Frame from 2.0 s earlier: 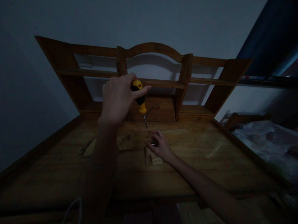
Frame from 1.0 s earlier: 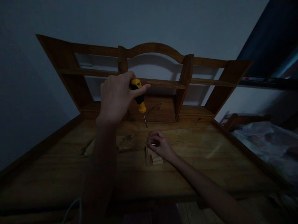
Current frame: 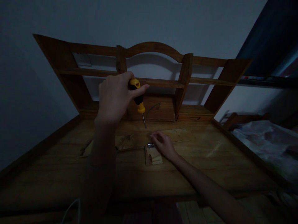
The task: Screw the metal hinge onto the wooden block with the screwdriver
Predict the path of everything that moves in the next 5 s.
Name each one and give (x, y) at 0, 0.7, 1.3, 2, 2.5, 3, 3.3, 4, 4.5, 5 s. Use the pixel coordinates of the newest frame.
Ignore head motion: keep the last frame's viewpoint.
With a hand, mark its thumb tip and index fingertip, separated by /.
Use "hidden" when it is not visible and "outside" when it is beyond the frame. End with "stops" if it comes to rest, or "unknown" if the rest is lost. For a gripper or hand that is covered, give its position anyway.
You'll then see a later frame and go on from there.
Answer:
yellow and black screwdriver: (140, 103) (155, 118) (156, 119) (157, 119) (156, 120) (160, 121) (158, 121) (161, 123) stops
left hand: (145, 87)/(135, 86) (165, 105)/(156, 104) (165, 107)/(157, 106) (167, 109)/(159, 106) (168, 104)/(156, 106) (166, 117)/(166, 108) (165, 117)/(164, 109) (168, 110)/(165, 111) (174, 106)/(164, 105) (170, 111)/(168, 107)
right hand: (152, 137)/(151, 136) (165, 133)/(163, 132) (157, 143)/(155, 136) (156, 147)/(155, 139) (155, 146)/(154, 139) (156, 145)/(155, 139) (156, 145)/(154, 139) (159, 141)/(155, 140) (157, 143)/(155, 137) (157, 147)/(156, 141)

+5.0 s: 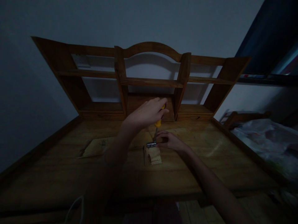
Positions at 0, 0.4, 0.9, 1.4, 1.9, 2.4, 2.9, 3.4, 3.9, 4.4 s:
left hand: (168, 111)/(166, 107) (166, 111)/(167, 110) (170, 114)/(166, 108) (168, 112)/(167, 109) (166, 110)/(164, 110) (171, 112)/(160, 111) (167, 112)/(167, 108) (168, 108)/(166, 108) (172, 112)/(167, 107) (166, 108)/(168, 112)

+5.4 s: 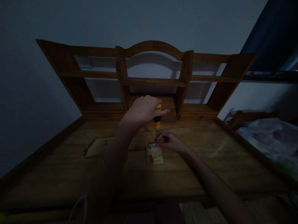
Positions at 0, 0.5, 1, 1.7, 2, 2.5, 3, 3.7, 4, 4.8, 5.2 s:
left hand: (168, 110)/(157, 112) (165, 116)/(169, 111) (172, 112)/(165, 108) (164, 116)/(168, 109) (168, 112)/(162, 105) (171, 117)/(169, 109) (161, 119)/(168, 109) (170, 111)/(167, 110) (171, 107)/(169, 111) (164, 116)/(167, 111) (171, 112)/(163, 106)

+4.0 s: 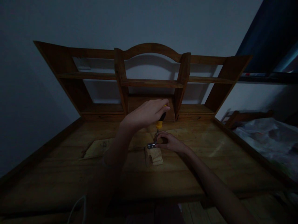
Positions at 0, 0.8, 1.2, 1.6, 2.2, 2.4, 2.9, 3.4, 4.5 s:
left hand: (170, 108)/(167, 112) (163, 117)/(166, 111) (169, 113)/(161, 107) (169, 115)/(167, 111) (162, 115)/(164, 109) (167, 113)/(163, 108) (167, 114)/(165, 108) (165, 114)/(160, 109) (161, 121)/(167, 111)

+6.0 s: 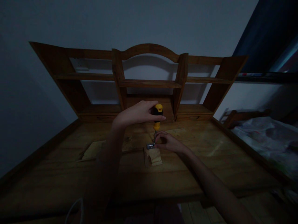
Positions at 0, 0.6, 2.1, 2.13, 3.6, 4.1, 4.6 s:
left hand: (166, 119)/(156, 114) (168, 118)/(160, 115) (164, 120)/(162, 110) (164, 119)/(162, 110) (161, 116)/(159, 107) stops

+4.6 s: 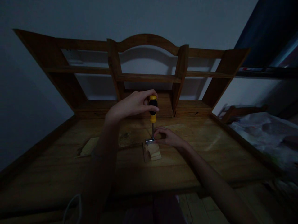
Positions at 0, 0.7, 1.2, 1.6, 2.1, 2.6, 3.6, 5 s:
left hand: (158, 110)/(156, 102) (159, 110)/(157, 102) (158, 109)/(157, 101) (158, 108)/(157, 100) (159, 109)/(157, 101) (158, 109)/(157, 100) (158, 110)/(158, 101) (154, 110)/(164, 100)

